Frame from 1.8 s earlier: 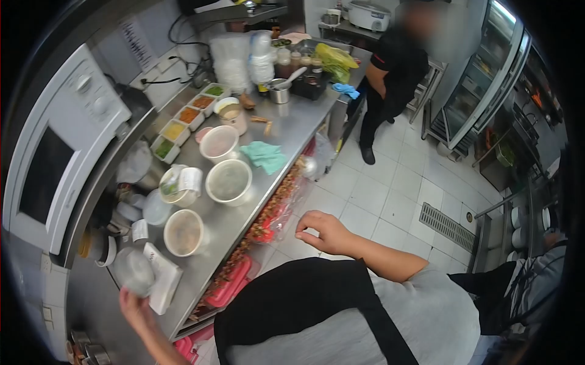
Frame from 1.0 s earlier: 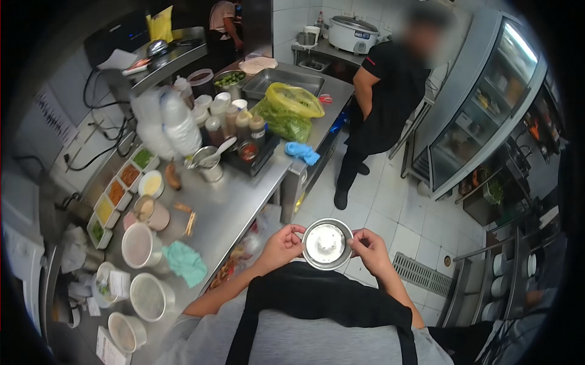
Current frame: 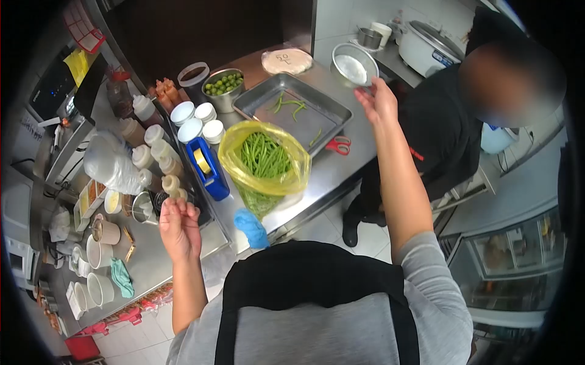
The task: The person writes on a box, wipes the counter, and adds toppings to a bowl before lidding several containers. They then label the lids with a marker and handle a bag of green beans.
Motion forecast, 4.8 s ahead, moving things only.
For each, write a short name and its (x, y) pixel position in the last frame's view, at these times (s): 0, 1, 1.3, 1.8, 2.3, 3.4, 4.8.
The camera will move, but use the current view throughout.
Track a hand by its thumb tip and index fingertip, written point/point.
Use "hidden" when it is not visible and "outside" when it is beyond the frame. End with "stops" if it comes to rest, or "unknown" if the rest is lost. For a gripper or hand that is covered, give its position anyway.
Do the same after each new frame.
small metal bowl: (354, 67) (378, 58) (374, 19) hidden hidden hidden hidden
blue cloth: (250, 228) (250, 228) (250, 228) (250, 228) (250, 228) (250, 228) (263, 262)
left hand: (170, 206)/(174, 204) (210, 126)/(221, 132) (225, 105)/(234, 111) (218, 158)/(224, 163) (247, 290)/(253, 259) (253, 308)/(243, 288) (268, 298)/(271, 272)
right hand: (373, 76)/(370, 78) (383, 62)/(380, 64) (390, 7)/(386, 11) outside (268, 226)/(238, 217) (272, 277)/(256, 269) (268, 259)/(265, 255)

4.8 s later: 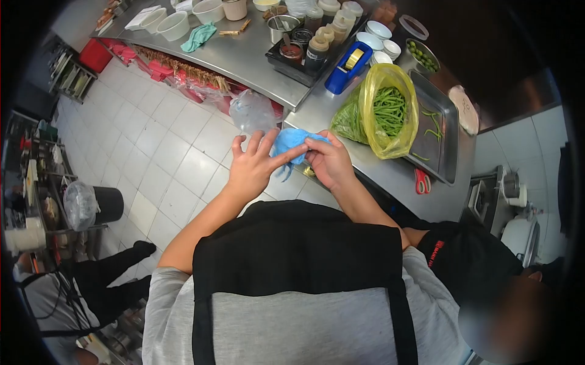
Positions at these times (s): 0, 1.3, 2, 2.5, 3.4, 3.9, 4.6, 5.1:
blue cloth: (294, 146) (275, 169) (272, 181) (273, 166) (316, 108) stops
mint green cloth: (198, 36) (198, 36) (198, 36) (198, 36) (198, 36) (200, 32) (244, 43) (251, 52)
left hand: (267, 158)/(301, 147) (266, 174)/(269, 177) (268, 183)/(262, 174) (263, 177)/(263, 160) (175, 130)/(176, 135) (203, 41)/(205, 26) (225, 33)/(234, 20) (238, 30)/(249, 25)
right hand: (311, 140)/(313, 136) (290, 177)/(291, 158) (286, 189)/(292, 178) (284, 179)/(281, 162) (293, 166)/(296, 155) (305, 173)/(306, 174) (250, 211)/(257, 212) (249, 212)/(252, 214)

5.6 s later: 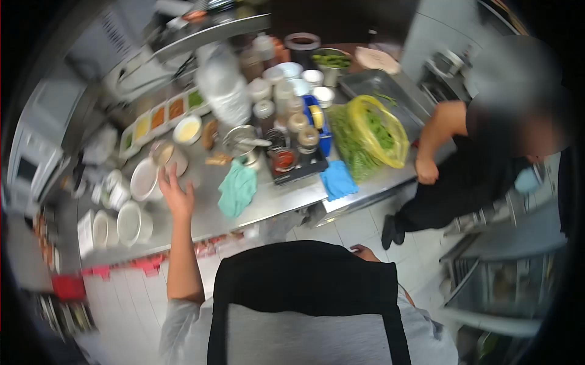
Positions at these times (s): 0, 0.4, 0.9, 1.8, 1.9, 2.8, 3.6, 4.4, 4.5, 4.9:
lidded white tub of greenish food: (133, 223) (132, 223) (167, 215) (199, 184) stops
lidded white tub of pinkish food: (146, 180) (146, 180) (146, 180) (151, 181) (148, 186) (138, 199) stops
clear tape strip: hidden hidden hidden hidden hidden hidden hidden (343, 143) (358, 163) (353, 183)
left hand: (187, 183)/(174, 163) (126, 234)/(113, 240) (156, 235)/(144, 226) (161, 176)/(147, 158) (157, 181)/(142, 165) (218, 184)/(196, 165) (316, 193)/(314, 194) (320, 137)/(333, 142) (320, 136)/(332, 142) (336, 137)/(333, 143)
right hand: (348, 259)/(347, 251) (357, 242)/(358, 240) (347, 247)/(348, 245) (343, 286)/(347, 282) (346, 288)/(350, 286) (330, 144)/(337, 135) (334, 139)/(343, 121) (356, 141)/(361, 122) (384, 180)/(389, 153) (370, 216)/(374, 200)

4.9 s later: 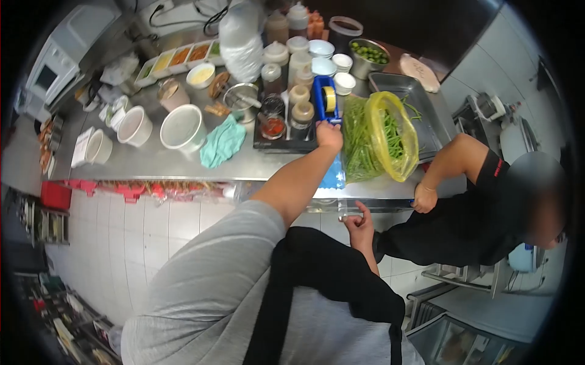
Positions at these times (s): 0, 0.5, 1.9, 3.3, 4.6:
lidded white tub of greenish food: (183, 128) (183, 128) (172, 135) stops
clear tape strip: (339, 178) (314, 174) hidden hidden hidden
clear tape strip: hidden hidden hidden (343, 119) (157, 146)
left hand: (340, 126)/(334, 130) (299, 124)/(292, 121) (146, 134)/(153, 128) (327, 138)/(341, 155) (124, 139)/(113, 138)
right hand: (343, 219)/(355, 204) (334, 218)/(336, 204) (198, 107)/(198, 111) (351, 119)/(366, 111) (203, 151)/(203, 126)

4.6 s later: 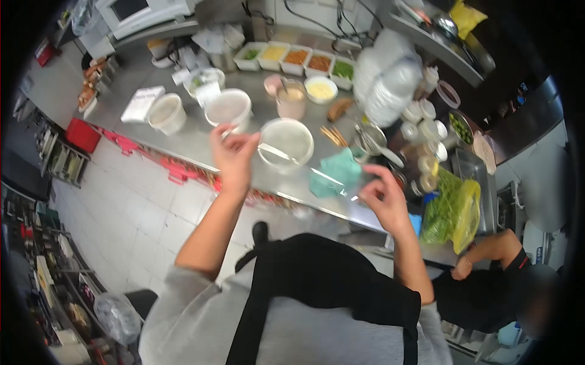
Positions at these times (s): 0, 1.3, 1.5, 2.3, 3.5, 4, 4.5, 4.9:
lidded white tub of pinkish food: (229, 109) (234, 114) (230, 108) (245, 87) stops
lidded white tub of brownish food: (166, 113) (166, 113) (165, 109) (204, 141) (206, 136) stops
clear tape strip: hidden hidden hidden hidden (437, 239) (417, 230) (327, 187) (209, 137)
left hand: (256, 135)/(234, 126) (204, 111)/(219, 108) (178, 91)/(167, 74) (185, 134)/(187, 133) (435, 197)/(430, 200) (434, 191)/(431, 190) (442, 206)/(438, 200) (169, 136)/(169, 139)
right hand: (361, 197)/(366, 171) (242, 91)/(247, 95) (222, 102)/(224, 87) (236, 117)/(234, 101) (450, 269)/(458, 258) (407, 263)/(408, 258) (388, 259)/(384, 253) (250, 132)/(252, 119)

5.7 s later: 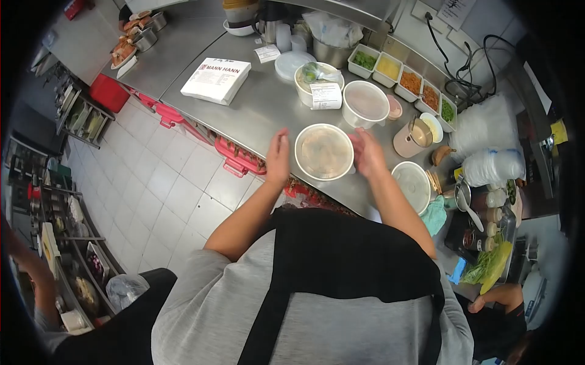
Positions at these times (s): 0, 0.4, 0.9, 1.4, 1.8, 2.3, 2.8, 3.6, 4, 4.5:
lidded white tub of brownish food: (324, 152) (337, 147) (338, 146) (345, 149) (358, 156) (351, 152) stops
black marker: hidden hidden hidden (557, 171) hidden (478, 250) (521, 250) (445, 194) (436, 197) (428, 198)
black marker cap: hidden hidden hidden hidden hidden (462, 247) (420, 230) (394, 231) stops
left hand: (291, 140)/(286, 128) (314, 127)/(319, 124) (356, 176)/(370, 141) (373, 169)/(372, 138) (400, 194)/(408, 167) (450, 253)/(450, 242) (419, 239)/(419, 226) (394, 239)/(393, 224) stops
right hand: (351, 134)/(346, 132) (384, 132)/(361, 132) (501, 225)/(499, 194) (553, 189)/(553, 184) unknown

